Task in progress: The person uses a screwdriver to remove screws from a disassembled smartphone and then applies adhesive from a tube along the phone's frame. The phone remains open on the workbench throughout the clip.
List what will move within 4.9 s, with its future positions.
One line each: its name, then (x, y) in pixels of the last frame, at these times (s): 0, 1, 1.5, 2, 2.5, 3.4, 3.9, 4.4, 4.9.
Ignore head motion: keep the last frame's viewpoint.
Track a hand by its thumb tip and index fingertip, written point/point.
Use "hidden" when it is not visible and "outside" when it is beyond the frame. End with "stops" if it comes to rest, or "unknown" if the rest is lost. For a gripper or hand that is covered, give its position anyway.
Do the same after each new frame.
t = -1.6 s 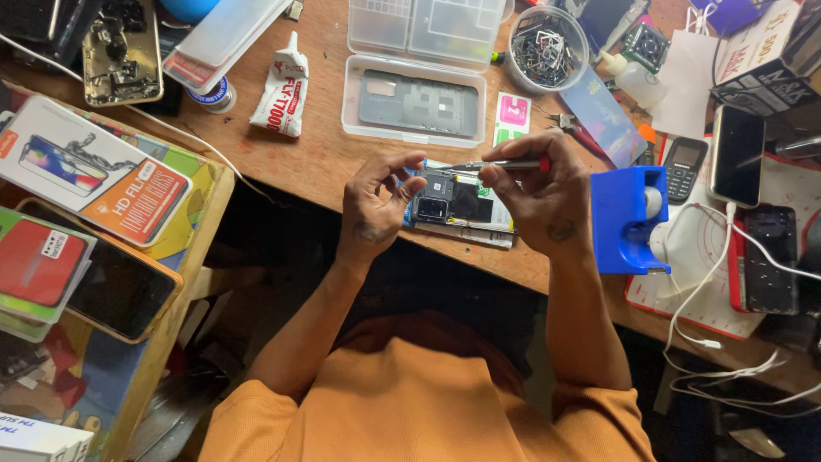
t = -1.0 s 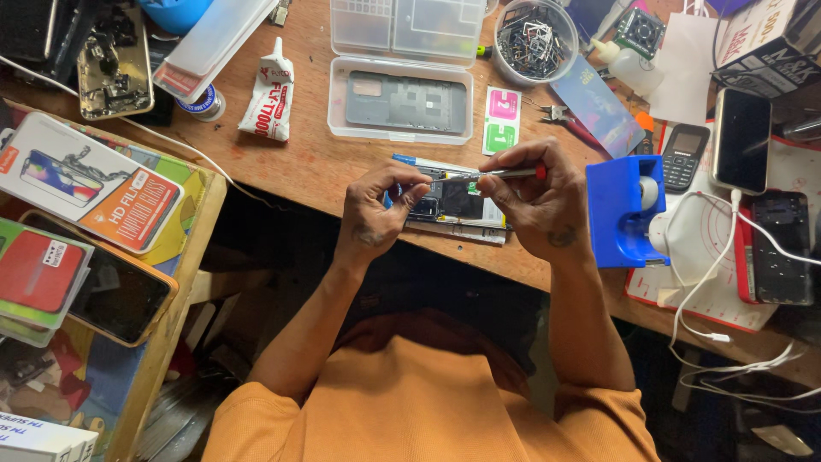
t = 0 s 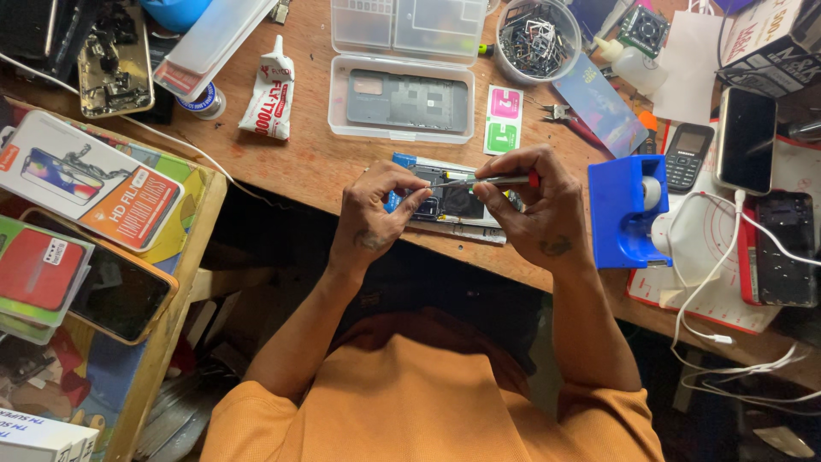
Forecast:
precision screwdriver with red cap: (493, 180) (478, 169) (474, 166) (469, 167) (464, 166) stops
left hand: (428, 193)/(423, 185) (424, 203)/(409, 170) (428, 211)/(408, 176) stops
right hand: (482, 188)/(499, 168) (462, 175)/(474, 143) (456, 172)/(469, 143) (455, 171)/(464, 142) (452, 171)/(457, 140) stops

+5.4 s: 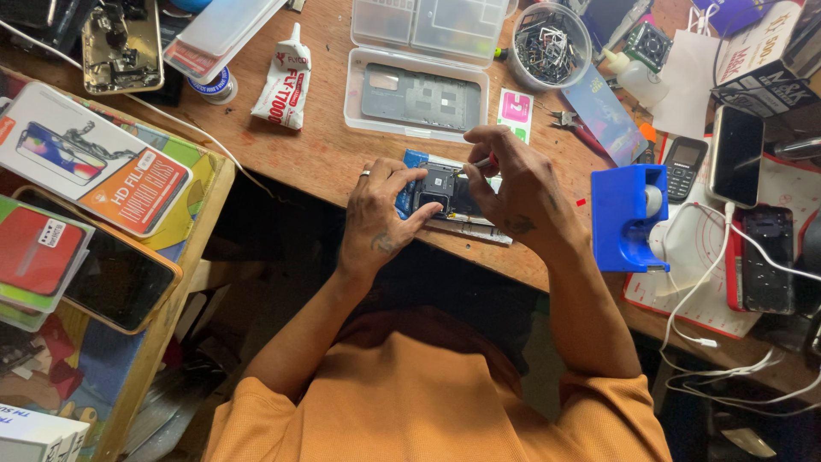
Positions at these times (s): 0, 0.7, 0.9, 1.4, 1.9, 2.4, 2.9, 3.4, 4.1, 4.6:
precision screwdriver with red cap: (478, 164) (480, 163) (481, 164) (478, 161) (477, 163) (471, 161) (474, 160) (471, 163) (389, 55) (387, 50)
left hand: (442, 211)/(421, 175) (440, 210)/(421, 174) (440, 210)/(421, 174) (440, 210)/(421, 174) (439, 211)/(421, 175) (439, 210)/(421, 174) (439, 211)/(420, 175) (438, 210)/(420, 173) (430, 189)/(415, 166) (427, 189)/(415, 168)
right hand: (464, 168)/(470, 137) (465, 169)/(471, 137) (468, 167)/(474, 135) (455, 169)/(471, 140) (463, 159)/(475, 125) (450, 152)/(458, 147) (459, 152)/(469, 132) (453, 168)/(465, 149) (380, 55)/(392, 47) (382, 49)/(393, 42)

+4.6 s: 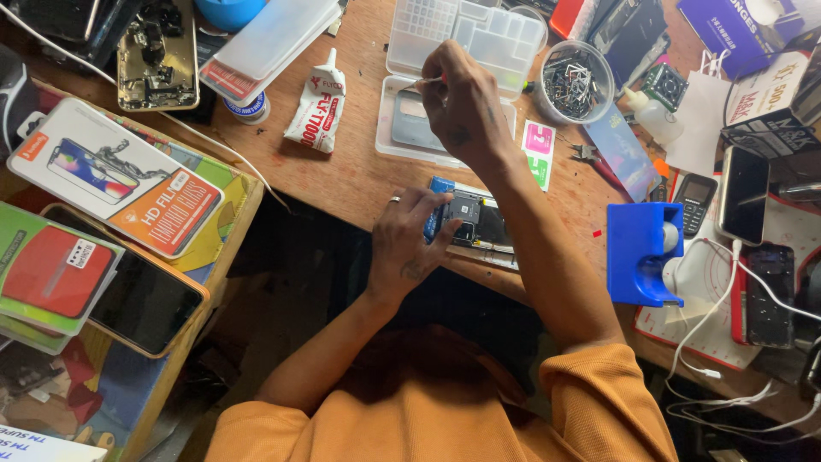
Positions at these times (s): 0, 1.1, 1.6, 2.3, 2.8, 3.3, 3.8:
precision screwdriver with red cap: (427, 82) (445, 89) (524, 182) (529, 198) (523, 211) (511, 202) (497, 200)
left hand: (460, 219)/(447, 197) (457, 217)/(447, 198) (456, 204)/(445, 174) (467, 209)/(461, 203) (468, 214)/(461, 209) (446, 204)/(449, 188) (455, 223)/(442, 198)
right hand: (422, 80)/(434, 75) (431, 89)/(447, 79) (505, 188)/(527, 172) (515, 200)/(537, 185) (502, 218)/(522, 193) (494, 209)/(509, 183) (477, 207)/(491, 180)

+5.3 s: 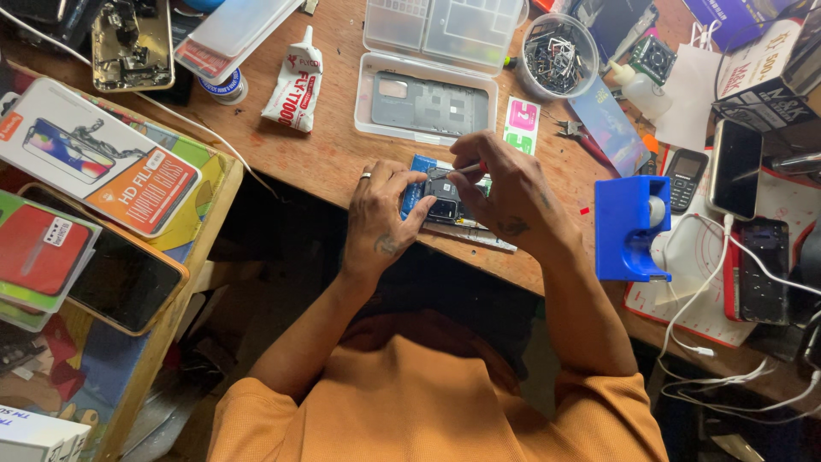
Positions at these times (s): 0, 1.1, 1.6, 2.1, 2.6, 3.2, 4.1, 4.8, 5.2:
precision screwdriver with red cap: (467, 169) (452, 166) (452, 162) (456, 135) (415, 59) (444, 72) (477, 165) (466, 161) (451, 153)
left hand: (434, 200)/(420, 177) (446, 223)/(421, 175) (444, 222)/(424, 171) (445, 223)/(423, 172) (450, 221)/(424, 172) (448, 222)/(423, 173) (443, 205)/(426, 170) stops
right hand: (449, 178)/(460, 151) (434, 169)/(441, 130) (432, 160)/(434, 145) (442, 135)/(459, 129) (411, 58)/(421, 50) (434, 71)/(450, 62) (464, 172)/(473, 162) (444, 162)/(455, 137) (437, 151)/(446, 145)

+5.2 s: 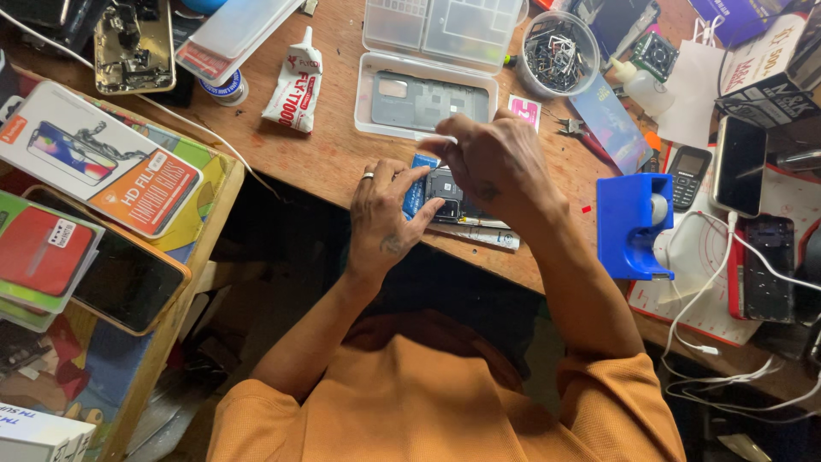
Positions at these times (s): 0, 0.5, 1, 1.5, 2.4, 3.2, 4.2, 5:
precision screwdriver with red cap: (452, 151) (450, 146) (456, 147) (454, 148) (415, 61) (500, 160) (488, 169) (480, 162)
left hand: (442, 204)/(424, 169) (442, 205)/(424, 169) (443, 207)/(425, 171) (442, 207)/(424, 172) (445, 203)/(424, 172) (452, 221)/(431, 172) stops
right hand: (438, 150)/(446, 144) (438, 143)/(432, 120) (443, 149)/(456, 149) (436, 155)/(453, 142) (409, 61)/(423, 57) (490, 166)/(502, 157) (482, 174)/(491, 164) (465, 169)/(476, 146)

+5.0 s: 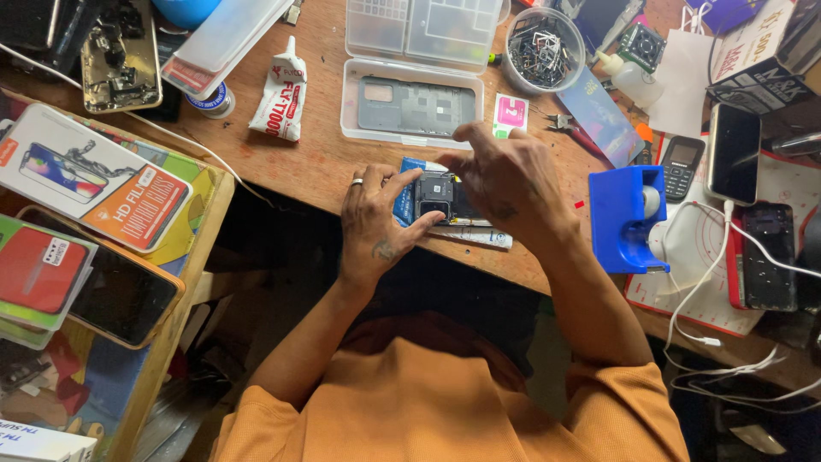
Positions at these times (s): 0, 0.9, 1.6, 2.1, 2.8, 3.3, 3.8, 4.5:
precision screwdriver with red cap: (466, 162) (460, 154) (459, 151) (566, 181) (588, 163) (459, 73) (393, 52) (397, 53)
opened smartphone with exposed internals: (463, 200) (464, 202) (463, 202) (472, 202) (447, 198) (446, 197) (436, 191) (438, 191)
left hand: (443, 222)/(416, 174) (444, 222)/(417, 174) (442, 222)/(415, 175) (441, 237)/(418, 164) (414, 233)/(393, 154) (444, 215)/(441, 210) (440, 213)/(436, 207) (440, 213)/(437, 205)
right hand: (451, 169)/(462, 146) (446, 156)/(453, 150) (449, 151)/(458, 144) (540, 181)/(560, 174) (562, 166)/(600, 139) (441, 76)/(472, 28) (387, 52)/(392, 15) (386, 55)/(395, 18)

